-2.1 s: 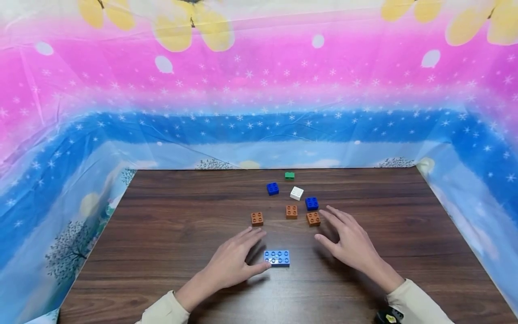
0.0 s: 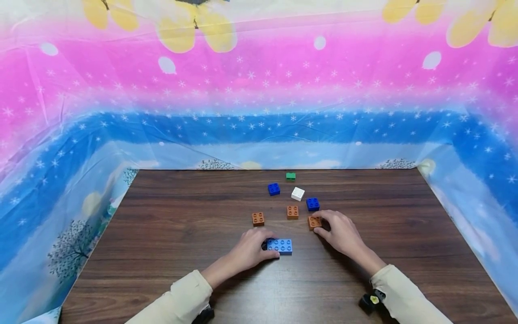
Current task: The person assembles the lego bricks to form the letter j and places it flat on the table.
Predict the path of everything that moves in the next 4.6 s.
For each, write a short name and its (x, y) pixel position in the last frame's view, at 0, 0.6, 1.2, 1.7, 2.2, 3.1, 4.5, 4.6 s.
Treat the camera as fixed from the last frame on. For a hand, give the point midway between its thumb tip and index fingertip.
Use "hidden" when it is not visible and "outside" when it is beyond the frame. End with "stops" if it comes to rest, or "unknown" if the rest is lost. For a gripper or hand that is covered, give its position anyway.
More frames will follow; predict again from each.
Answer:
light blue 2x4 lego brick: (279, 246) (281, 240) (281, 237) stops
orange 2x2 lego brick: (315, 222) (310, 223) (302, 228) (297, 230) stops
left hand: (273, 242) (275, 235) (275, 232) stops
right hand: (306, 220) (302, 220) (294, 224) (288, 226) (286, 229) stops

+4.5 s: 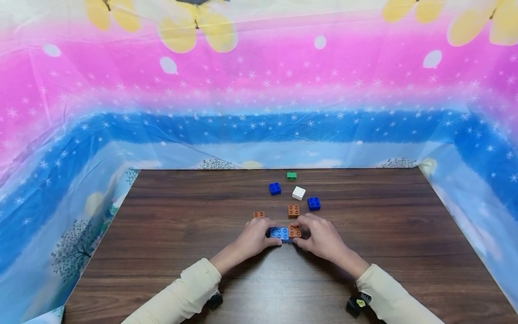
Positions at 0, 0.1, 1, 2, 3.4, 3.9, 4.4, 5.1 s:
orange 2x2 lego brick: (259, 217) (259, 217) (259, 217) hidden (259, 218) (259, 217) (262, 214) (266, 225)
left hand: (277, 230) (277, 230) (278, 230) (271, 222) (258, 214) (257, 214) (261, 212) (266, 223)

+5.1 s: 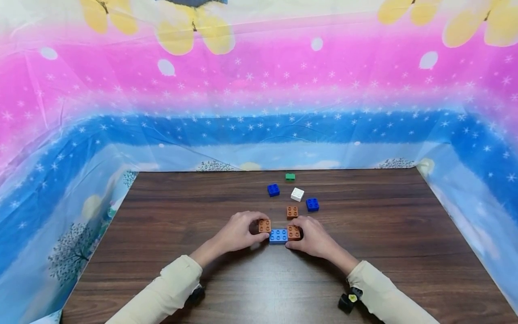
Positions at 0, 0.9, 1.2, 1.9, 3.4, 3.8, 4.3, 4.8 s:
orange 2x2 lego brick: (265, 226) (267, 233) (268, 232) (268, 233) (272, 234) (272, 234) hidden hidden
left hand: (264, 224) (267, 229) (267, 228) (268, 230) (281, 231) stops
right hand: (280, 232) (280, 233) (280, 233) (280, 232) (286, 231) (302, 220) (305, 203) (301, 200)

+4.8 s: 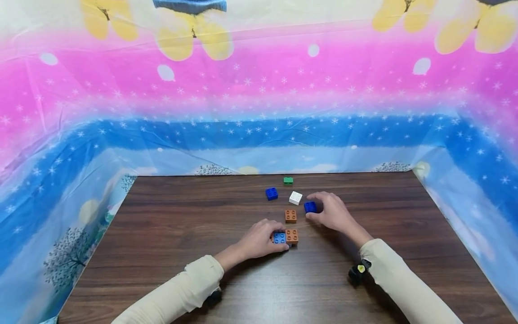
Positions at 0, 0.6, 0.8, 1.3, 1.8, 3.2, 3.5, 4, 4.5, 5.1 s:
dark blue 2x2 lego brick: (310, 207) (311, 207) (311, 207) (313, 207) (310, 211) (294, 229) (293, 231) stops
right hand: (299, 204) (300, 205) (301, 205) (303, 205) (300, 208) (284, 226) stops

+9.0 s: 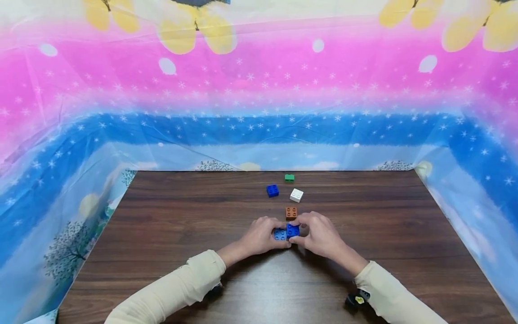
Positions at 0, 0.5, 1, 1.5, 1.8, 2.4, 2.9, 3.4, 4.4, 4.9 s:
right hand: (283, 229) (283, 229) (286, 220) (291, 209) (290, 208) (284, 209) (284, 210) (287, 209) (289, 208) (286, 216)

